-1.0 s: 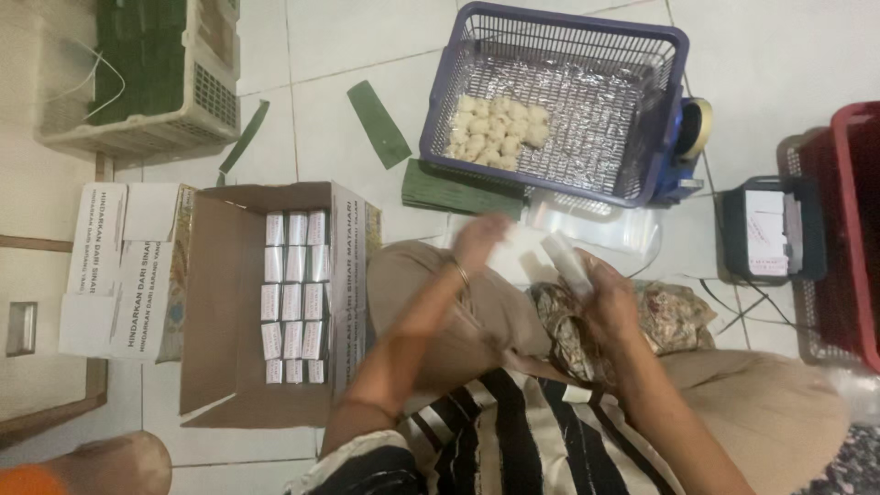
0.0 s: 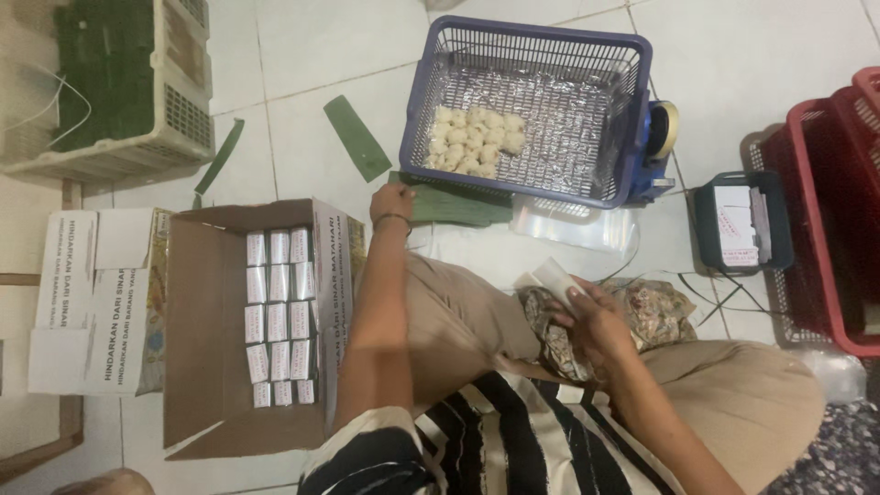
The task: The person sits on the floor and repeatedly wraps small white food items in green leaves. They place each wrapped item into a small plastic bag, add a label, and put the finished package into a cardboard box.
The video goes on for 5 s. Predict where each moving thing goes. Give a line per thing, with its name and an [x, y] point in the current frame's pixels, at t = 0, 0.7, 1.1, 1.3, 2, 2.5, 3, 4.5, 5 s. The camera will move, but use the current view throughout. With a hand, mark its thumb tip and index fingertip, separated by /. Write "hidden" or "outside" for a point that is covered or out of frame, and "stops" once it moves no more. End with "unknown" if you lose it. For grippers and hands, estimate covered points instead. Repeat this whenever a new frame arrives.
small white food block: [558, 281] [563, 286] hidden hidden hidden hidden [595, 283] hidden hidden
green banana leaf strip: [451, 203] [449, 203] [537, 262] [569, 287] [659, 313] [820, 281] [486, 282] [579, 272] [568, 278]
left hand: [415, 187]/[412, 186] [405, 184]/[399, 184] [491, 284]/[479, 277] [525, 305]/[524, 296] [561, 271]/[553, 272] [650, 325]/[670, 304] [467, 284]/[483, 261] [572, 289]/[547, 241] [558, 281]/[549, 246]
right hand: [572, 290]/[565, 278] [578, 298]/[581, 278] [552, 278]/[537, 280] [562, 300]/[560, 292] [644, 327]/[647, 306] [771, 289]/[765, 279] [607, 293]/[603, 271] [581, 290]/[616, 263] [574, 291]/[577, 269]

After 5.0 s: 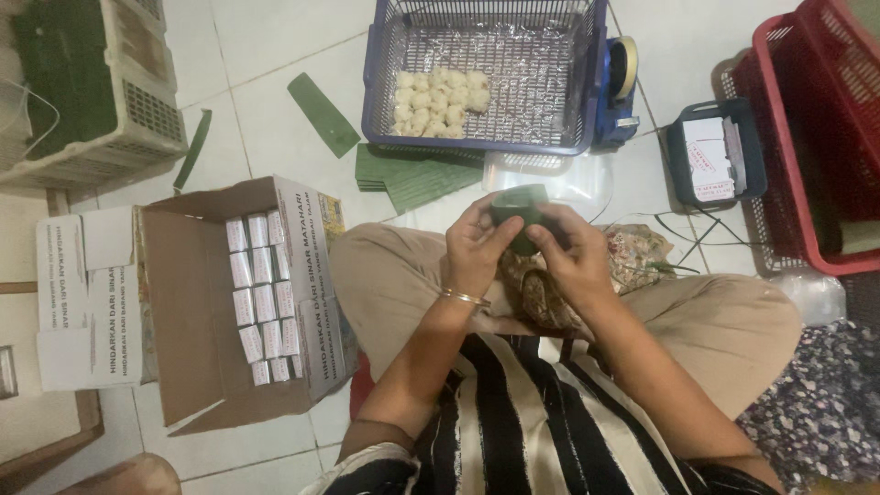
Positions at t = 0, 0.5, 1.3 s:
green banana leaf strip: [521, 217] [518, 223] [551, 183]
left hand: [515, 223]/[507, 191] [514, 212]/[499, 206] [495, 164]/[491, 166]
right hand: [530, 231]/[533, 210] [528, 224]/[538, 216] [550, 176]/[559, 160]

